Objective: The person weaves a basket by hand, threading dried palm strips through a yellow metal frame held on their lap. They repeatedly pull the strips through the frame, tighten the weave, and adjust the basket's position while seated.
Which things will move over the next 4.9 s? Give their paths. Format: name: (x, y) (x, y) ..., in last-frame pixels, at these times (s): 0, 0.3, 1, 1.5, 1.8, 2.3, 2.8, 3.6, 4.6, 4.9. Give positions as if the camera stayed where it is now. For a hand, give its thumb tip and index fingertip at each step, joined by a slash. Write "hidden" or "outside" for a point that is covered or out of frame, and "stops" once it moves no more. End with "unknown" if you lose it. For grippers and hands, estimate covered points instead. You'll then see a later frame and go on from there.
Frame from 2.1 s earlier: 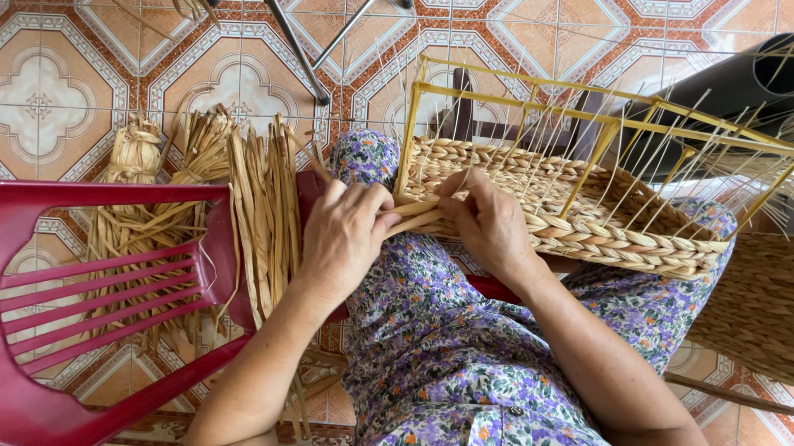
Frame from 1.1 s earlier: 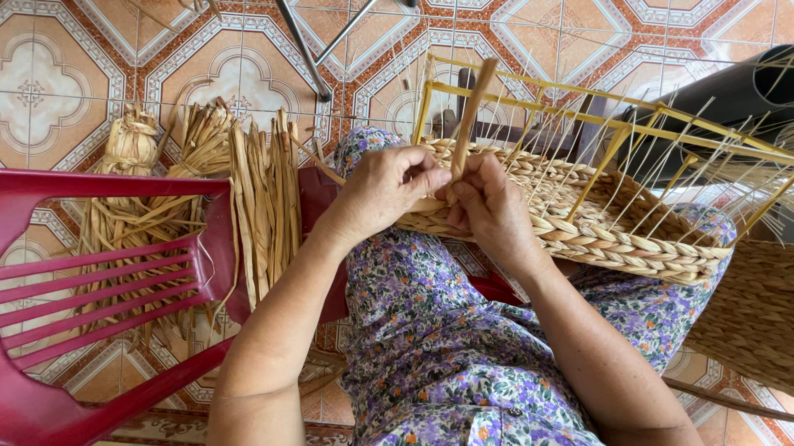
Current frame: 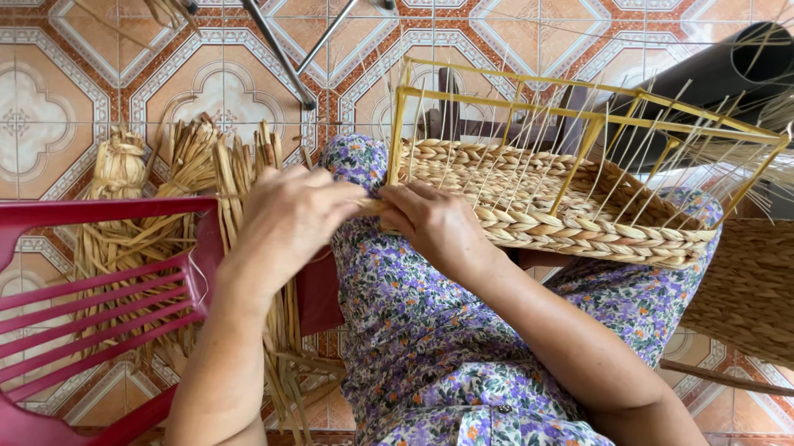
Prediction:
woven basket with yellow metal frame: (555, 188) (555, 188) (561, 186) (557, 186) (554, 184) (560, 186) (561, 186) (549, 217) (588, 249) (604, 256)
narrow dried palm strip: (370, 204) (327, 89) (402, 118) (343, 132) (328, 145) (291, 187) (270, 186) (498, 279) (388, 306) (418, 325)
left hand: (354, 205)/(358, 192) (394, 204)/(388, 187) (364, 156)/(378, 157) (315, 163)/(331, 161) (319, 165)/(323, 169) (374, 233)/(372, 231) (391, 185)/(392, 177) (409, 201)/(394, 150) (682, 336)/(655, 319) (791, 393)/(774, 372)
right hand: (382, 209)/(386, 192) (405, 187)/(413, 174) (408, 173)/(404, 175) (411, 182)/(402, 159) (411, 186)/(400, 160) (411, 186)/(402, 162) (399, 192)/(407, 170) (675, 312)/(686, 289) (721, 324)/(738, 310) (728, 322)/(735, 316)

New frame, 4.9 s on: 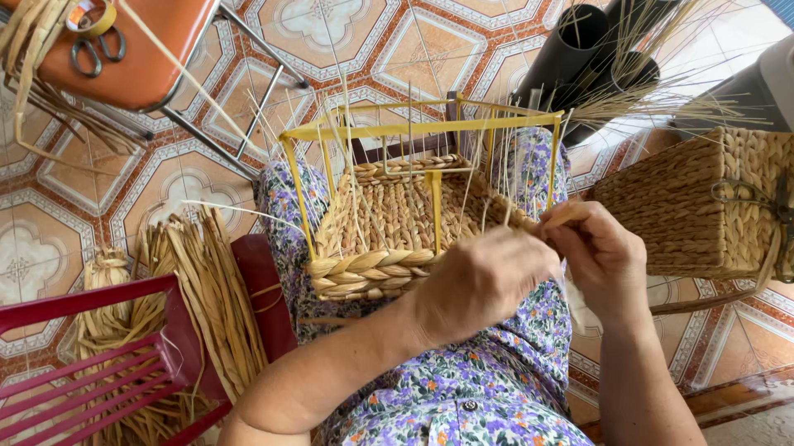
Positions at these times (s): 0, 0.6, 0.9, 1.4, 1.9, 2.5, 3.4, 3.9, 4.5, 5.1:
woven basket with yellow metal frame: (419, 211) (433, 202) (438, 197) (426, 201) (434, 191) (428, 210) (433, 202) (423, 205) stops
narrow dried palm strip: (329, 321) (499, 309) (453, 305) (453, 305) (453, 305) (453, 305) (526, 254) (484, 288) hidden hidden
long wide dried palm strip: hidden hidden hidden (215, 298) (133, 300) (378, 361) (330, 298) (340, 293) (350, 300) (295, 316)
left hand: (558, 263)/(550, 252) (472, 277)/(487, 264) (216, 255)/(218, 242) (234, 295)/(228, 299) (132, 309)/(143, 300) (252, 400)/(257, 379) (499, 328)/(505, 263) (524, 238)/(521, 218) (526, 246)/(509, 233) (466, 262)/(482, 239)
right hand: (551, 232)/(548, 225) (549, 226)/(554, 226) (585, 222)/(579, 208) (546, 198)/(537, 176) (551, 196)/(548, 170) (520, 339)/(527, 283) (522, 297)/(527, 292) (536, 225)/(536, 213) (536, 253)/(544, 244) (577, 212)/(566, 214)

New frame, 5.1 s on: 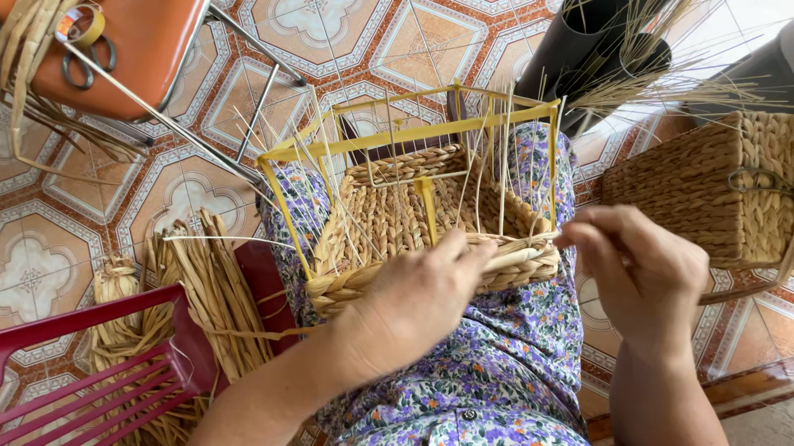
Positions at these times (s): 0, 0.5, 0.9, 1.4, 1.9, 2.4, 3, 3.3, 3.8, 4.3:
long wide dried palm strip: (292, 332) (312, 332) (291, 340) (303, 345) (325, 254) (333, 217) (377, 260) (426, 360) (319, 326) (444, 260)
left hand: (467, 269)/(483, 243) (500, 262)/(482, 271) (529, 274)/(529, 266) (495, 309)/(475, 247) (477, 284)/(454, 258) (465, 217)/(475, 181) (474, 246)/(510, 226) (520, 344)/(514, 268) (451, 275)/(440, 242) (423, 309)/(409, 259)
right hand: (582, 214)/(570, 216) (513, 233)/(522, 224) (511, 239)/(512, 225) (509, 226)/(524, 228) (487, 243)/(492, 227) (509, 232)/(509, 219) (489, 236)/(496, 222) (497, 242)/(480, 226) (485, 248)/(479, 240) (484, 234)/(498, 234)

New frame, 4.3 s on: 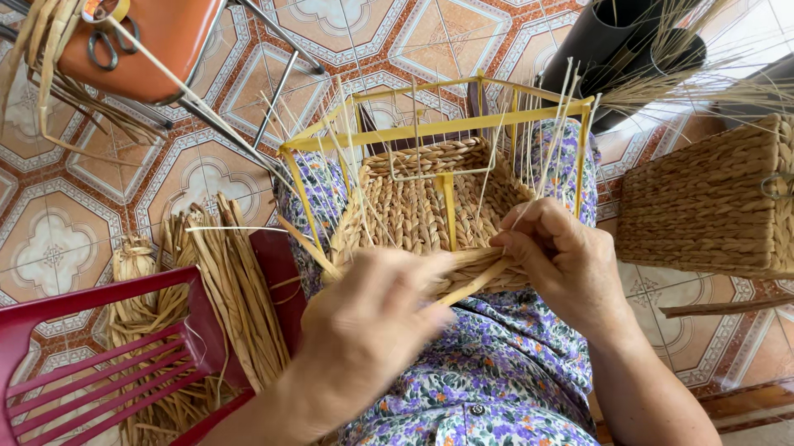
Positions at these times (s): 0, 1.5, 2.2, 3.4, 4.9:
long wide dried palm strip: (465, 260) (479, 270) (320, 347) (339, 253) (347, 284)
left hand: (443, 309)/(433, 257) (502, 240)/(499, 236) (447, 306)/(449, 261) (452, 242)/(454, 237) (414, 227)/(400, 228)
right hand: (505, 237)/(520, 238) (512, 247)/(510, 237) (492, 254)/(501, 246) (469, 256)/(465, 239) (494, 223)/(490, 220)

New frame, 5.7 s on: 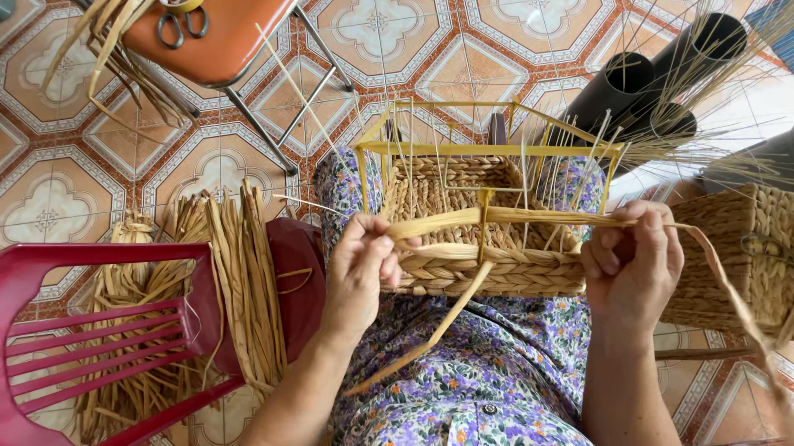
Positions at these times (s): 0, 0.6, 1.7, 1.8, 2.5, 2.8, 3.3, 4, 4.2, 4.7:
woven basket with yellow metal frame: (486, 211) (486, 211) (492, 194) (492, 195) (494, 225) (495, 225) (493, 226) (489, 195) (499, 193) (502, 198)
long wide dried palm strip: (546, 217) (519, 194) (363, 251) (366, 257) (315, 298) (312, 314) (315, 323) (348, 302) stops
left hand: (385, 241)/(389, 239) (370, 289)/(366, 272) (457, 388)/(436, 266) (494, 337)/(475, 256) (460, 260)/(460, 258) (481, 264)/(479, 261) (441, 274)/(435, 250) (185, 284)/(181, 274) (240, 298)/(239, 295) (272, 273)/(259, 276)
right hand: (656, 214)/(630, 224) (683, 237)/(653, 226) (566, 249)/(560, 236) (528, 270)/(522, 241) (485, 261)/(488, 245) (495, 255)/(493, 246) (478, 274)/(472, 247) (589, 221)/(585, 213) (593, 228)/(589, 225) (606, 235)/(601, 235)

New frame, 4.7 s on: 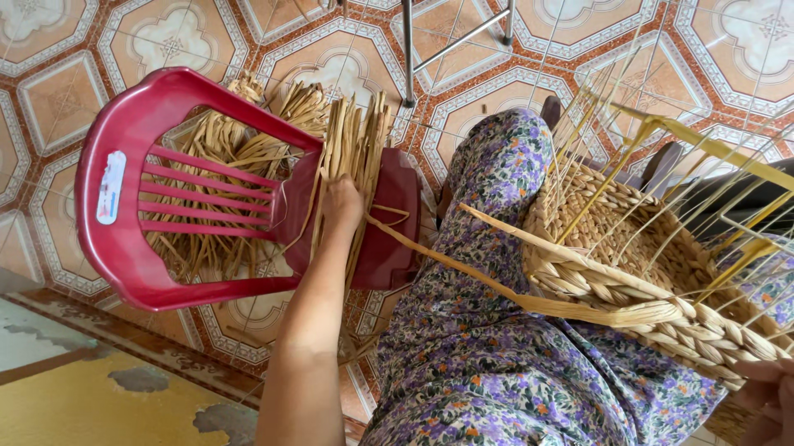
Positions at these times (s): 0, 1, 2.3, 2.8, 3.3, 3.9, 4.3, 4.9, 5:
woven basket with yellow metal frame: (658, 248) (701, 267) (709, 270) (701, 270) (708, 275) (696, 277) (703, 280) (696, 275) (721, 279)
long wide dried palm strip: (496, 287) (496, 287) (496, 287) (496, 287) (496, 287) (424, 285) (558, 332) (570, 318) (577, 319)
long wide dried palm strip: (341, 186) (330, 128) (549, 266) (539, 260) (530, 278) (538, 140) (601, 242) (595, 273) (611, 266)
left hand: (364, 188)/(349, 185) (241, 141)/(234, 110) (686, 325)/(694, 311) (670, 323)/(670, 310) (620, 333)/(676, 314) (634, 301)/(608, 308) (703, 277)/(718, 286) (633, 314)/(660, 255) (619, 301)/(636, 233)
right hand: (764, 352)/(756, 348) outside/(792, 414) (698, 342)/(727, 348) (678, 362)/(701, 360) (744, 331)/(748, 327) (681, 311)/(696, 303) (676, 305)/(681, 297) (656, 303)/(662, 291) (663, 312)/(682, 294)

